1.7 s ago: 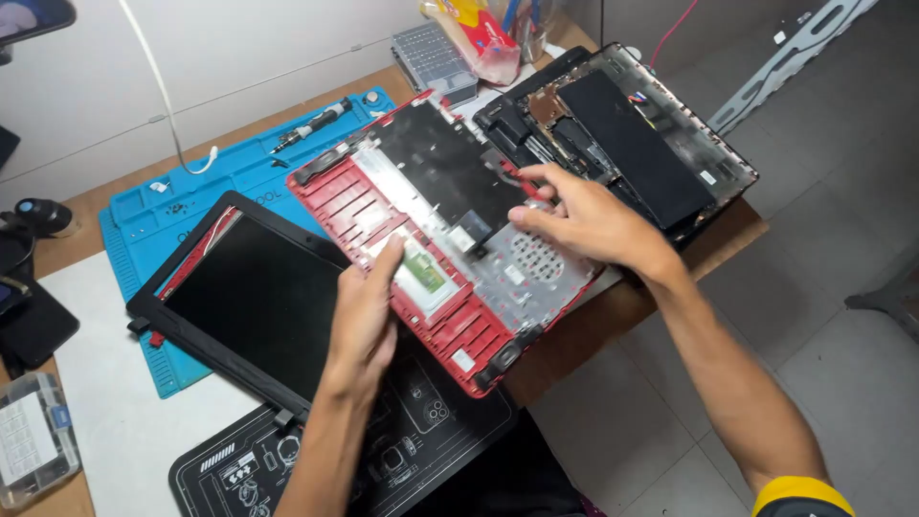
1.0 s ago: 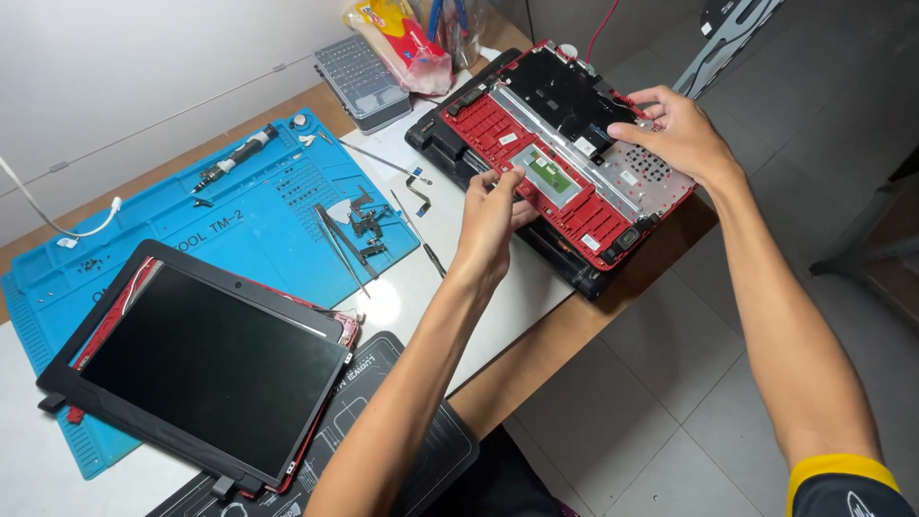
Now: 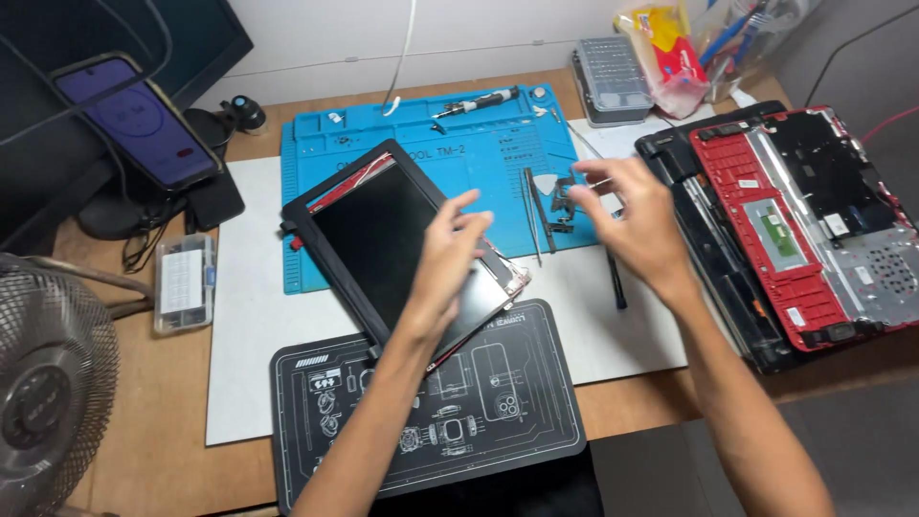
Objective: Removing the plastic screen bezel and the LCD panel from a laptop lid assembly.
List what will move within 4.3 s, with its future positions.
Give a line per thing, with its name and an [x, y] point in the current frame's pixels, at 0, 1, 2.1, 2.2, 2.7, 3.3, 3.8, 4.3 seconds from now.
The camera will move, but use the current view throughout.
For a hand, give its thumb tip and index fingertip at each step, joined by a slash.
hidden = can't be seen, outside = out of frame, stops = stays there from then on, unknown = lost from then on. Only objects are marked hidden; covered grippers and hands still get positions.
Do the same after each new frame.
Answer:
green laptop motherboard: hidden hidden hidden hidden [425, 250] [469, 212] [714, 152] [800, 189]
black plastic Acer screen bezel: [395, 251] [397, 257] [368, 256] [355, 257] [315, 289] [376, 257] [537, 180] [646, 203]
black glossy LCD panel: [402, 258] [407, 264] [378, 266] [363, 267] [325, 301] [383, 268] [543, 195] [651, 217]
red laptop lid back cover: [402, 263] [401, 266] [375, 267] [361, 267] [325, 295] [384, 266] [544, 192] [646, 218]
left hand: [488, 216]/[476, 194] [310, 266]/[307, 257] [321, 252]/[317, 245] [304, 255]/[297, 253] [260, 284]/[254, 287] [325, 240]/[309, 248] [479, 166]/[477, 169] [584, 178]/[581, 178]
right hand: [574, 190]/[575, 165] [454, 233]/[467, 214] [434, 233]/[439, 212] [420, 235]/[422, 212] [411, 295]/[441, 212] [471, 246]/[474, 191] [683, 205]/[763, 144] [759, 220]/[840, 187]

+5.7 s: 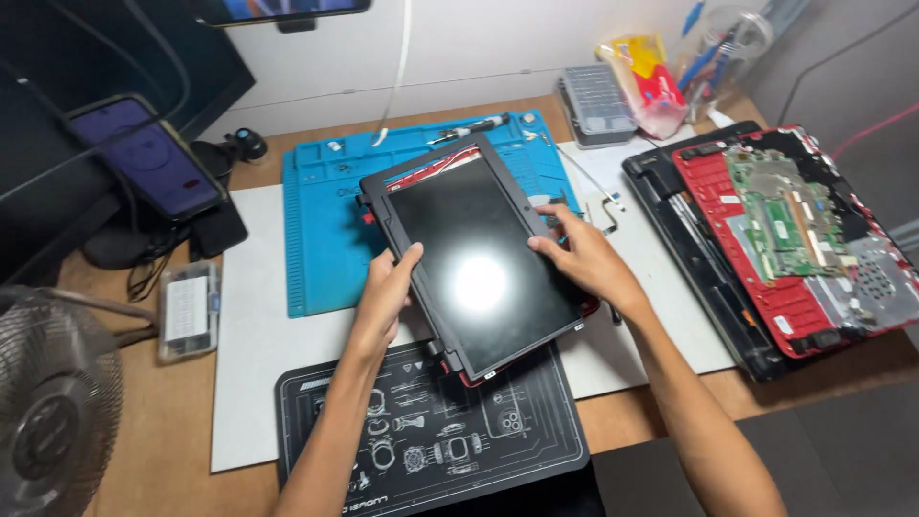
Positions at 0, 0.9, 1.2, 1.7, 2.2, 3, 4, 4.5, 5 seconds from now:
black plastic Acer screen bezel: [471, 256] [388, 288] [389, 288] [385, 287] [384, 286] [385, 282] [382, 274] stops
black glossy LCD panel: [481, 264] [392, 293] [391, 293] [388, 296] [386, 294] [385, 289] stops
red laptop lid back cover: [480, 266] [389, 296] stops
left hand: [417, 250]/[414, 248] [321, 279]/[308, 267] [325, 281]/[309, 268] [333, 277]/[307, 265] [326, 283]/[302, 263] [450, 375]/[448, 361] [299, 245]/[296, 238] [317, 251]/[313, 239] [329, 255]/[333, 240]
right hand: [533, 244]/[537, 209] [432, 279]/[450, 258] [439, 274]/[452, 256] [436, 276]/[450, 255] [442, 284]/[454, 260] [452, 283]/[455, 261] [448, 282]/[446, 256] [449, 281]/[445, 254] [441, 291]/[439, 253]

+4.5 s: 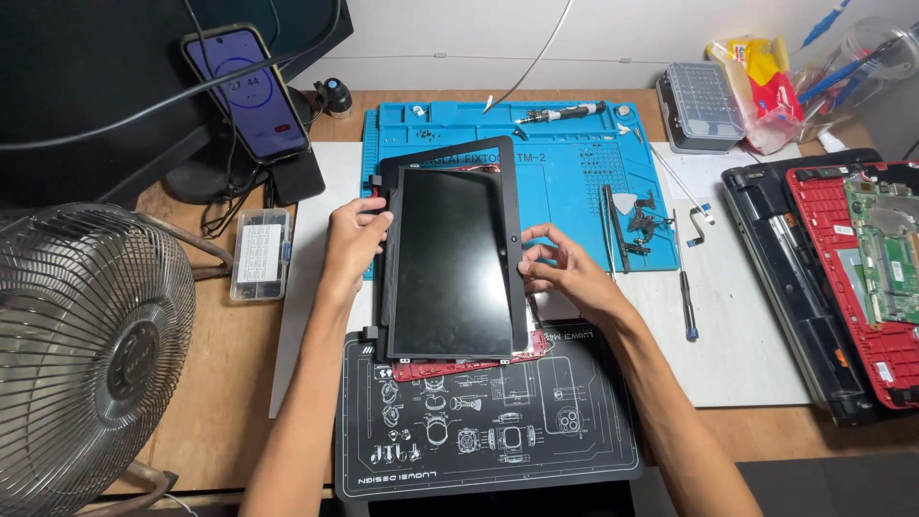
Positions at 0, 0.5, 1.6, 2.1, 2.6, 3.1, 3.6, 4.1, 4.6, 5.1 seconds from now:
black plastic Acer screen bezel: [451, 248] [449, 249] [451, 247] [451, 243] [452, 244] [456, 240] [466, 240] [467, 255] [466, 259] [492, 266]
black glossy LCD panel: [452, 261] [455, 264] [456, 259] [459, 256] [462, 253] [475, 236] [481, 241] [465, 261] stops
left hand: [389, 216]/[383, 204] [403, 223]/[407, 208] [387, 284]/[377, 241] [379, 309]/[372, 263] [375, 299]/[369, 257] [392, 307]/[386, 254] [390, 314]/[387, 255] [392, 317]/[391, 261] [397, 324]/[394, 267] [428, 323]/[426, 270]
right hand: [521, 269]/[518, 240] [517, 278]/[517, 238] [520, 270]/[516, 240] [538, 268]/[521, 239] [526, 273]/[537, 224] [543, 260]/[544, 222] [540, 263]/[541, 221] [512, 267]/[515, 234] [536, 250]/[522, 236] [559, 256]/[562, 234]

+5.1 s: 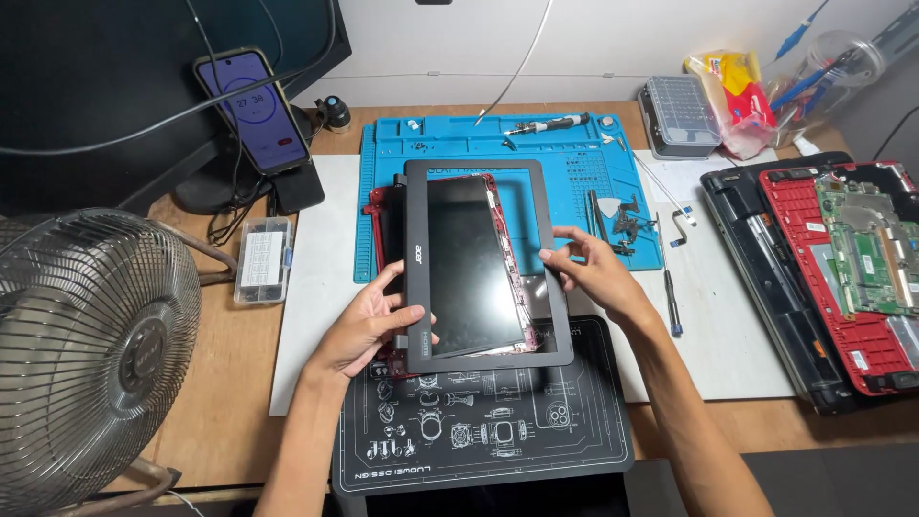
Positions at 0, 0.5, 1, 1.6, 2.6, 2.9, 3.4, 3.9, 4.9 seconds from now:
black plastic Acer screen bezel: [482, 266] [556, 274] [739, 245] [848, 252] [837, 263] stops
black glossy LCD panel: [462, 267] [462, 267] [462, 267] [462, 267] [462, 267] [455, 268] [463, 265] [475, 254] [454, 238]
red laptop lid back cover: [452, 273] [452, 273] [452, 273] [452, 273] [452, 273] [453, 273] [463, 271] [476, 262] [457, 241]
left hand: [420, 318]/[419, 269] [492, 284]/[492, 294] [704, 274]/[689, 289] [815, 281]/[819, 299] [384, 253]/[381, 254] [388, 257]/[375, 249] [391, 267]/[378, 245] [446, 305]/[434, 292] [457, 289]/[463, 291]
right hand: [545, 255]/[549, 236] [612, 254]/[623, 224] [855, 235]/[858, 200] outside [533, 248]/[525, 232] [517, 254]/[518, 242] [506, 259]/[518, 242] [508, 215]/[505, 197] [447, 191]/[453, 180]

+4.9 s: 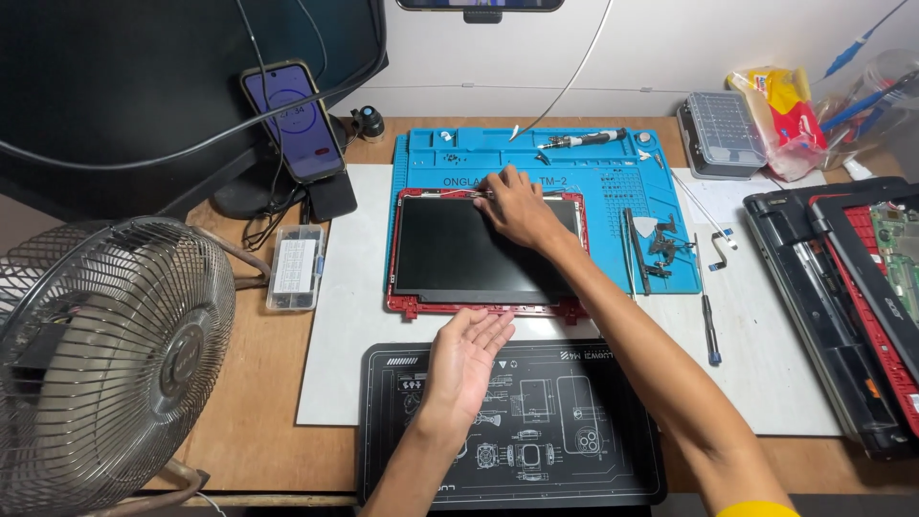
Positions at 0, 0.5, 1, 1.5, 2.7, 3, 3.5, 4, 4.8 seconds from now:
left hand: [488, 306]/[492, 306] [458, 302]/[461, 281] [405, 183]/[400, 171] [398, 195]/[403, 192] [397, 209]/[397, 195] stops
right hand: [478, 202]/[484, 191] [494, 208]/[491, 189] [541, 207]/[536, 192] [562, 196]/[562, 189] [567, 193]/[569, 191] [572, 186]/[571, 188] [585, 175]/[578, 182] [588, 171]/[577, 171] [571, 181]/[573, 185]

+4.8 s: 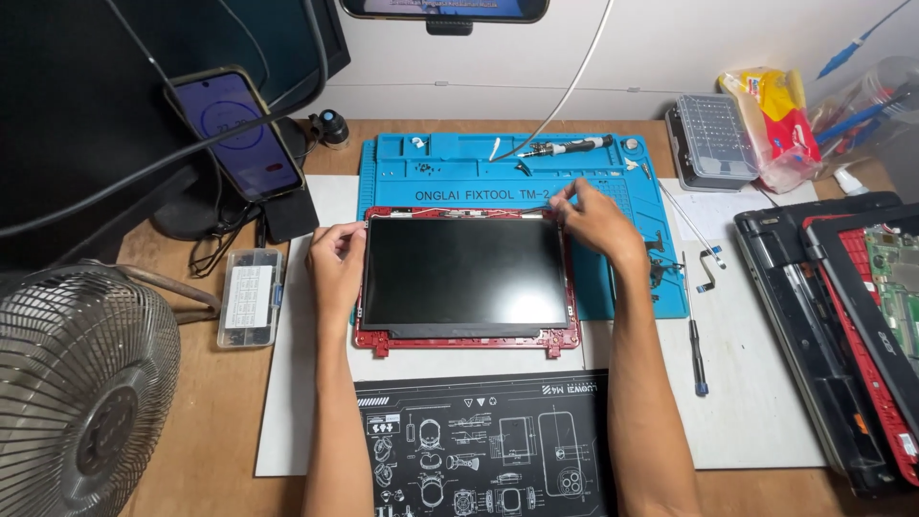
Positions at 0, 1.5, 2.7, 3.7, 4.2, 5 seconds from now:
black glossy LCD panel: [465, 274] [462, 263] [510, 259] outside outside outside
left hand: [359, 233]/[365, 224] [352, 228]/[361, 220] [401, 252]/[404, 218] [839, 228]/[840, 197] [839, 231]/[865, 196] [839, 232]/[864, 218]
right hand: [555, 201]/[557, 204] [538, 194]/[547, 210] [592, 219]/[600, 209] outside outside [910, 293]/outside

